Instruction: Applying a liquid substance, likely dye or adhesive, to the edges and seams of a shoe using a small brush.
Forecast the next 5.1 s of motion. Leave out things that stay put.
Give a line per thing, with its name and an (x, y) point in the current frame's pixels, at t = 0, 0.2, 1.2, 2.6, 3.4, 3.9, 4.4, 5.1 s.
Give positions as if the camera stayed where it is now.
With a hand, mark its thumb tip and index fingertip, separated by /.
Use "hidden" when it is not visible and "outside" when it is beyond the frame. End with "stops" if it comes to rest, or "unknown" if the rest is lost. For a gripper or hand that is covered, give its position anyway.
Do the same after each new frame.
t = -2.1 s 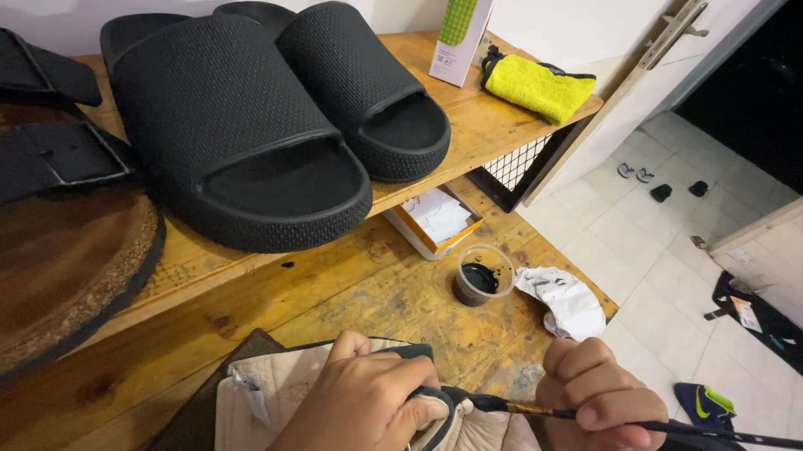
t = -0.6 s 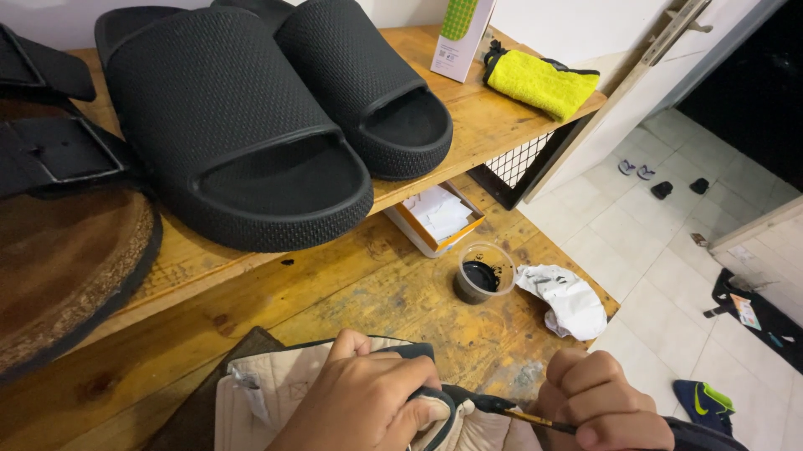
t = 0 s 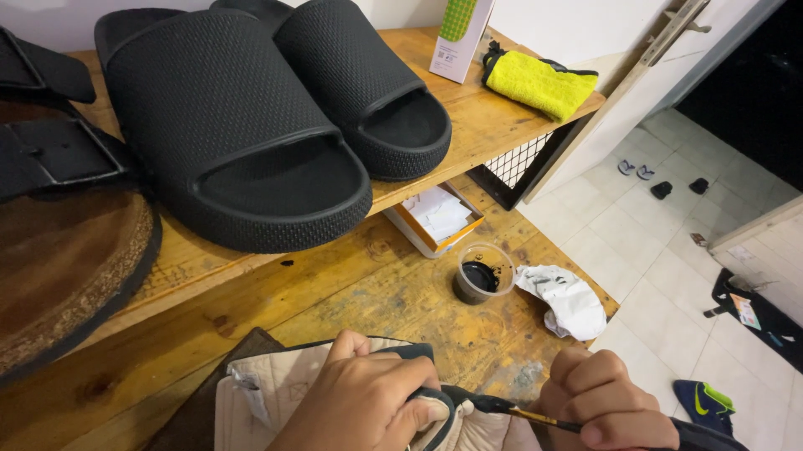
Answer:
thin black paintbrush: (575, 427) (578, 427) (632, 435) (635, 434) (631, 434) (637, 431) (596, 425) (585, 428)
right hand: (614, 435)/(596, 434) (633, 436)/(598, 434) (631, 438)/(591, 416) (643, 436)/(604, 418) (626, 436)/(593, 415) (656, 440)/(600, 417) (661, 444)/(614, 427) (646, 440)/(609, 431)

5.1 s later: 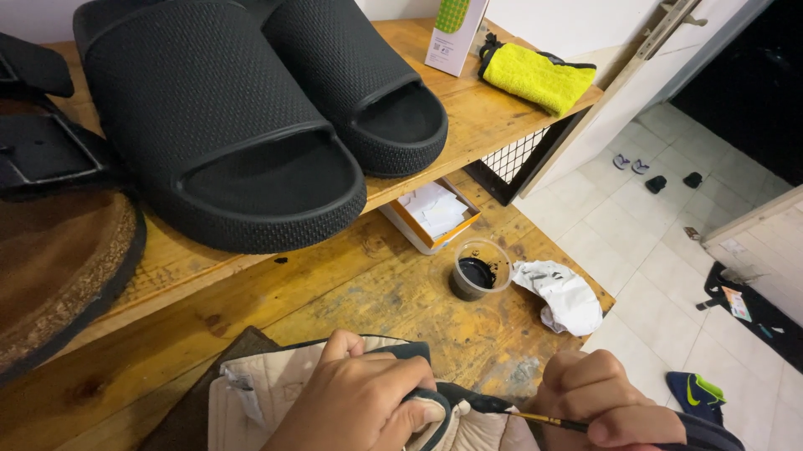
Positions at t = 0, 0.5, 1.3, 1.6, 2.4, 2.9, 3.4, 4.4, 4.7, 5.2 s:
thin black paintbrush: (585, 428) (587, 429) (571, 432) (571, 432) (577, 437) (569, 435) (573, 433) (682, 388) (671, 402) (683, 304)
beige and dark green fabric shoe: (371, 402) (371, 402) (372, 401) (372, 401) (373, 401) (373, 402) (373, 402) (389, 403) (394, 400) (412, 430)
left hand: (426, 401)/(418, 401) (424, 401)/(417, 402) (423, 402)/(418, 401) (422, 402)/(417, 402) (421, 403)/(417, 404) (421, 403)/(419, 404) (420, 402)/(418, 403) (438, 427)/(414, 447) (492, 445)/outside (458, 442)/outside
right hand: (647, 441)/(608, 431) (651, 443)/(611, 432) (597, 444)/(597, 440) (583, 437)/(597, 440) (596, 427)/(602, 448) (585, 440)/(590, 445) (586, 440)/(595, 444) (667, 405)/(618, 396) (642, 420)/(601, 410) (637, 296)/(623, 323)

